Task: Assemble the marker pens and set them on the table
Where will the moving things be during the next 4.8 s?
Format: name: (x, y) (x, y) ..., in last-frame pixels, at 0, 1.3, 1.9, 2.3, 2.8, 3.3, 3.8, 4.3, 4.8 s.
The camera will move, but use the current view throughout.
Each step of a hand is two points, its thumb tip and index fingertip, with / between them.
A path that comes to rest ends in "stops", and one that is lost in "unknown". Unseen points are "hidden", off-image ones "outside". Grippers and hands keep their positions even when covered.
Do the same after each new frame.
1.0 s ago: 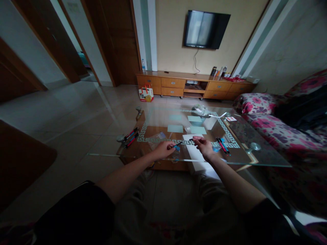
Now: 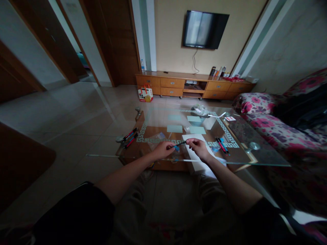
right hand: (188, 141)/(187, 142) (183, 148)/(182, 147) (182, 148)/(182, 150) (183, 147)/(182, 151) (182, 148)/(181, 151) (181, 148)/(181, 152) (190, 144)/(189, 141) (195, 145)/(193, 143) (195, 146)/(193, 143)

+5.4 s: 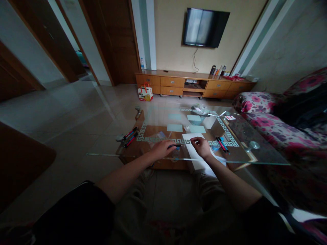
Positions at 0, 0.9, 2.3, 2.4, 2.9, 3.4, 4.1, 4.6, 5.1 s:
small black pen tip: (193, 142) (186, 144) (182, 146) (182, 146) (182, 146) hidden hidden hidden hidden
right hand: (193, 141)/(191, 141) (186, 144)/(186, 143) (183, 147)/(182, 146) (183, 147)/(182, 146) (183, 149)/(182, 147) (183, 150)/(182, 148) (182, 148)/(182, 151) stops

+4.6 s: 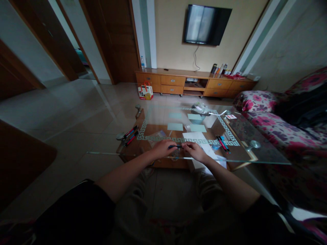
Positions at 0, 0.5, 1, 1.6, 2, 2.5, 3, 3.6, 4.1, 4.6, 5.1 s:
blue and black marker pen: (175, 146) (175, 146) (175, 146) (175, 146) (175, 146) (175, 147) (179, 142) (182, 139) (207, 137) (219, 141) (220, 141)
right hand: (183, 146)/(182, 149) (183, 146)/(184, 150) (182, 147)/(183, 149) (182, 149)/(182, 149) (182, 148)/(182, 151) (181, 148)/(182, 151) (189, 139)/(189, 141) (182, 142)/(182, 142) (210, 141)/(208, 141) (222, 146)/(221, 146) (223, 146)/(223, 146)

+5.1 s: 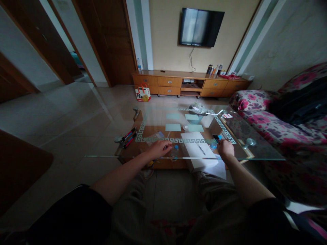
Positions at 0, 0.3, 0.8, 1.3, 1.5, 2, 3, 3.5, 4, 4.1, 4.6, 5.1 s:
red and black marker pen: hidden hidden hidden hidden hidden hidden hidden (124, 138) (125, 137) (125, 136) (155, 127) (173, 140)
left hand: (171, 148)/(172, 145) (171, 148)/(172, 145) (171, 148)/(172, 145) (171, 148)/(172, 146) (171, 148)/(172, 146) (170, 147)/(172, 145) (119, 135)/(118, 131) (120, 139)/(119, 136) (121, 140)/(120, 136) (120, 139)/(118, 135) (148, 133)/(146, 129) (164, 140)/(164, 137)
right hand: (220, 144)/(220, 145) (219, 144)/(220, 144) (220, 144)/(220, 143) (220, 145)/(221, 145) (221, 145)/(222, 145) (220, 145)/(222, 144) (213, 140)/(214, 140) (212, 140)/(212, 141) (211, 141)/(211, 142) (211, 141)/(211, 142) (192, 144)/(191, 145) (188, 140)/(187, 142)

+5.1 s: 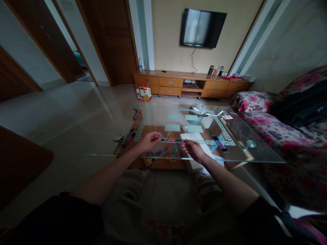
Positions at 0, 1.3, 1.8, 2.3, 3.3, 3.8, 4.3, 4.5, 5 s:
red and black marker pen: (171, 140) (171, 147) stops
left hand: (161, 141)/(161, 137) (169, 149)/(174, 146) (172, 148)/(173, 146) stops
right hand: (186, 141)/(184, 142) (179, 143)/(181, 150) (178, 143)/(178, 151) (177, 144)/(177, 150) (177, 147)/(177, 150) (179, 142)/(179, 149) (178, 144)/(179, 150) (178, 145)/(179, 149) (178, 145)/(178, 147)

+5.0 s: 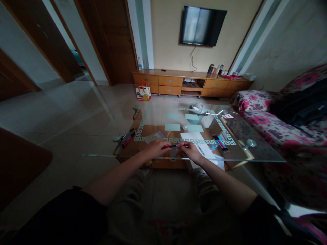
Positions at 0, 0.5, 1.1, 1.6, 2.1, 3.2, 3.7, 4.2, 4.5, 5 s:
small black pen tip: (178, 146) (178, 144) (196, 141) stops
right hand: (179, 145)/(179, 147) (179, 145)/(179, 145) (198, 142)/(197, 141) (199, 144)/(198, 143) (199, 144)/(198, 141) (175, 152)/(174, 151) stops

